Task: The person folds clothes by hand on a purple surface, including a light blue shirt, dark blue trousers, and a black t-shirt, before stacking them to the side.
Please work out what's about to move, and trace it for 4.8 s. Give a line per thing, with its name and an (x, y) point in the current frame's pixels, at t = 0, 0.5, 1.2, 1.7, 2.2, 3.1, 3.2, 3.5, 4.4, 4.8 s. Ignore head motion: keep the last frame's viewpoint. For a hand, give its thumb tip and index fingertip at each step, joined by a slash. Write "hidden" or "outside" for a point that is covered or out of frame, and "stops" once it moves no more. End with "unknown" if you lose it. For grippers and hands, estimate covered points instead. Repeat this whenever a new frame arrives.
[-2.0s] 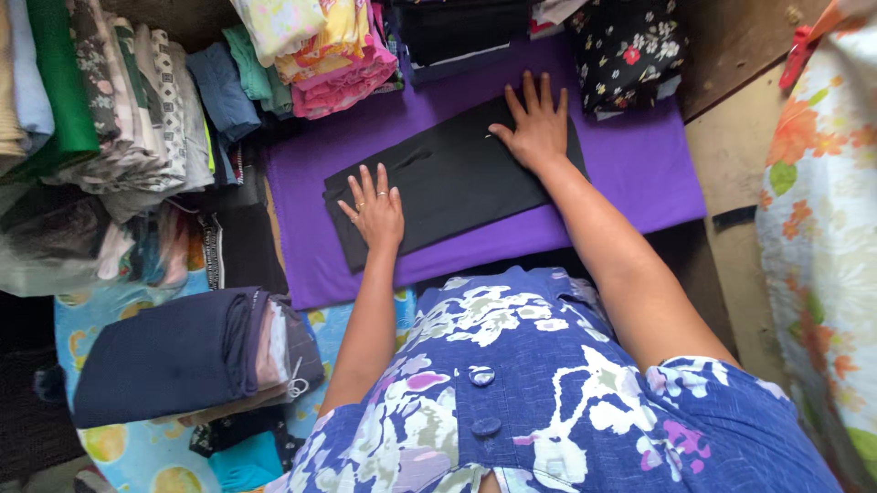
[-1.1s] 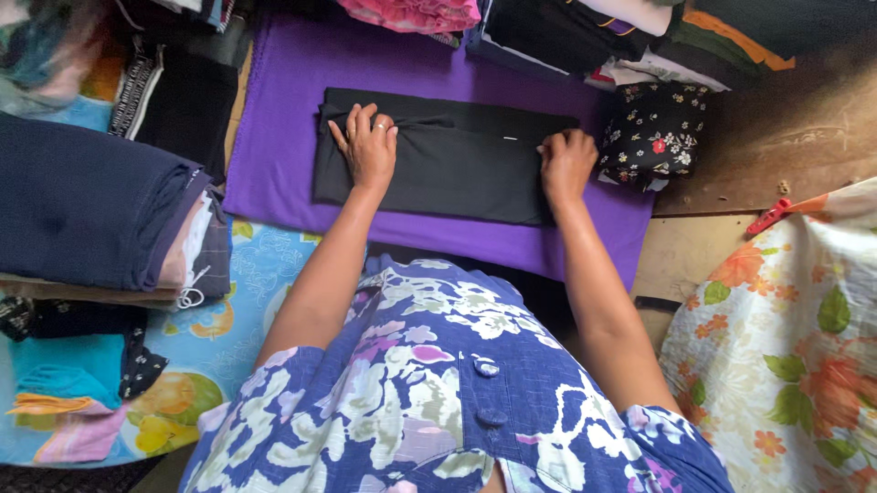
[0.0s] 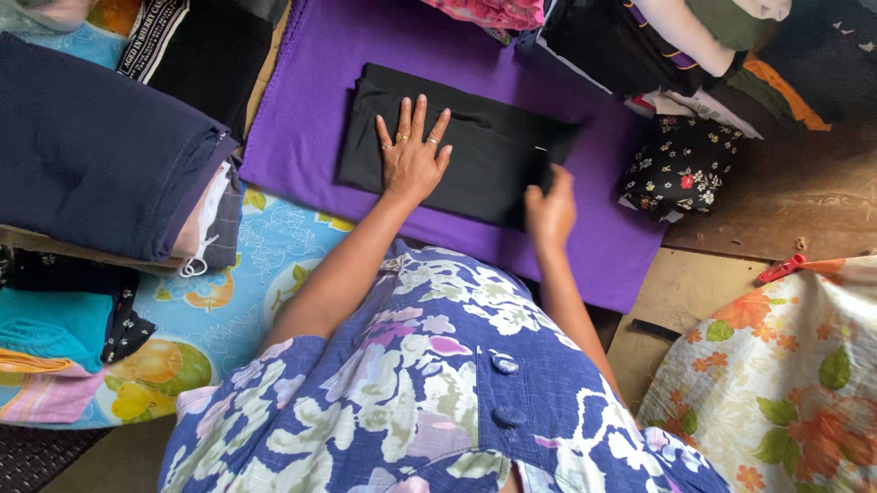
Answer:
plain black garment: (463, 148) (453, 147) (451, 145) (451, 145) (451, 145) (505, 169) (494, 170) (461, 154) (458, 150) (459, 164)
left hand: (448, 148)/(447, 109) (450, 148)/(448, 109) (448, 149)/(446, 110) (449, 149)/(448, 110) (448, 148)/(446, 109) (502, 178)/(505, 146) (509, 180)/(522, 160) (489, 155)/(506, 167) (426, 113)/(416, 108) (424, 118)/(416, 116)
right hand: (534, 190)/(557, 168) (512, 155)/(519, 137) (450, 235)/(466, 189) (492, 135)/(529, 99) (524, 188)/(545, 167) (587, 184)/(595, 164) (570, 186)/(583, 166) (474, 175)/(488, 143) (449, 177)/(471, 135) (466, 137)/(499, 105)

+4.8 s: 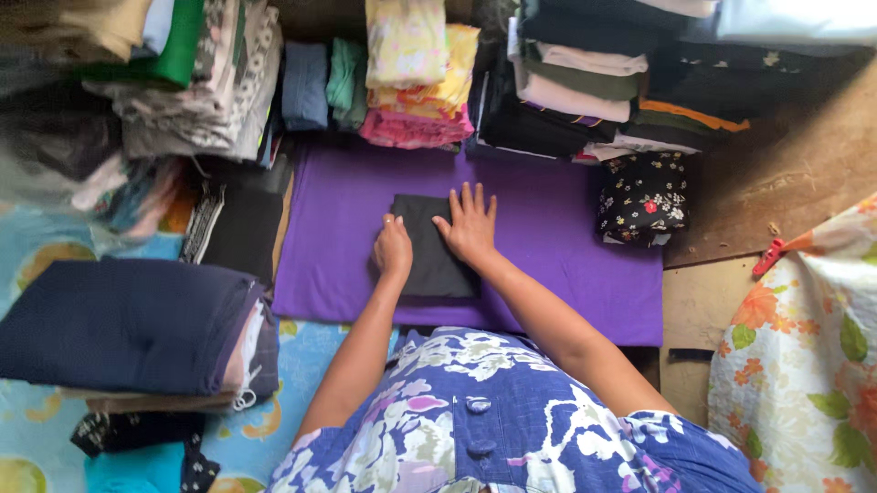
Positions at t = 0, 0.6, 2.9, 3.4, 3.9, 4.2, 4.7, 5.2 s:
black t-shirt with white Alhambra print: (236, 230) (236, 230) (236, 230) (236, 230) (236, 230) (227, 233) (365, 223) (418, 275)
left hand: (399, 219)/(393, 221) (400, 222)/(387, 221) (401, 244)/(400, 245) (404, 240)/(403, 241) (270, 237)/(259, 232) (257, 233)/(253, 232) (349, 225)/(340, 222) (336, 256)/(333, 256)
right hand: (434, 223)/(451, 192) (462, 236)/(486, 209) unknown

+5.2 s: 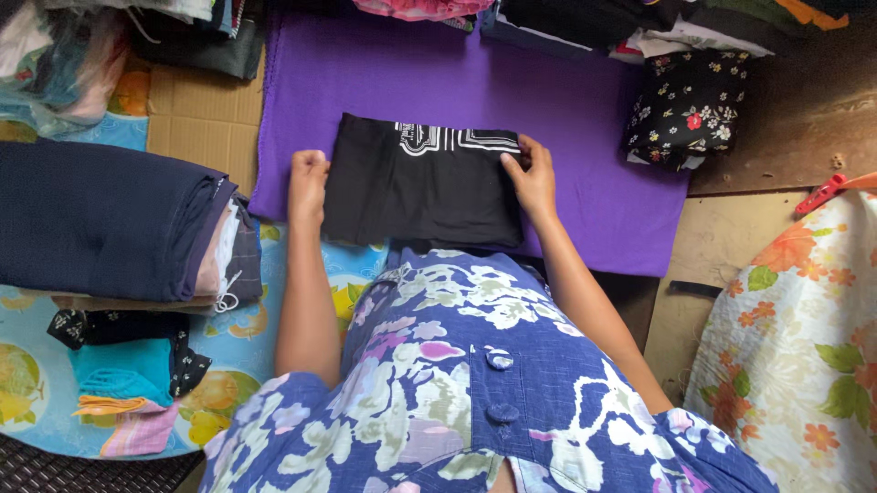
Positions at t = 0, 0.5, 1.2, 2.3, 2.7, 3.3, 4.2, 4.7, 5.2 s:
black t-shirt with white Alhambra print: (422, 182) (436, 181) (453, 159) (439, 154) (492, 112) (408, 160) (342, 203) (435, 180) (423, 166)
left hand: (328, 150)/(324, 149) (360, 169)/(353, 160) (346, 167)/(326, 154) (276, 134)/(300, 77) (33, 89)/(77, 44) (377, 248)/(379, 193) (257, 219)/(262, 190) (177, 129)/(200, 122) (284, 213)/(289, 183)
right hand: (504, 157)/(522, 136) (506, 171)/(519, 163) (507, 215)/(525, 187) (638, 88)/(643, 81) (873, 201)/outside (515, 247)/(507, 220) (498, 107)/(497, 115) (751, 151)/(740, 156) (595, 177)/(612, 166)

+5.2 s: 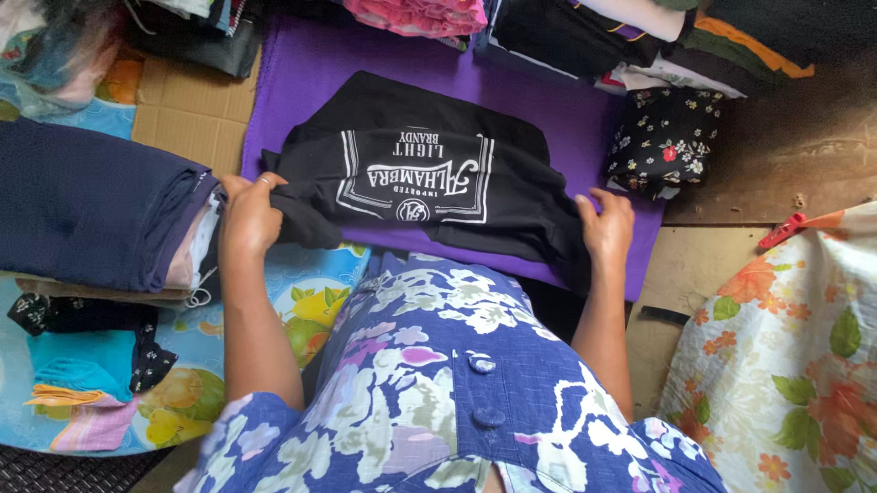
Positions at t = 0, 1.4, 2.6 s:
black t-shirt with white Alhambra print: (418, 175) (476, 164) (465, 151)
left hand: (272, 212)/(280, 182) (244, 113)/(228, 83) (396, 103)/(378, 62)
right hand: (581, 198)/(596, 190) (756, 138)/(754, 150) (540, 134)/(576, 109)

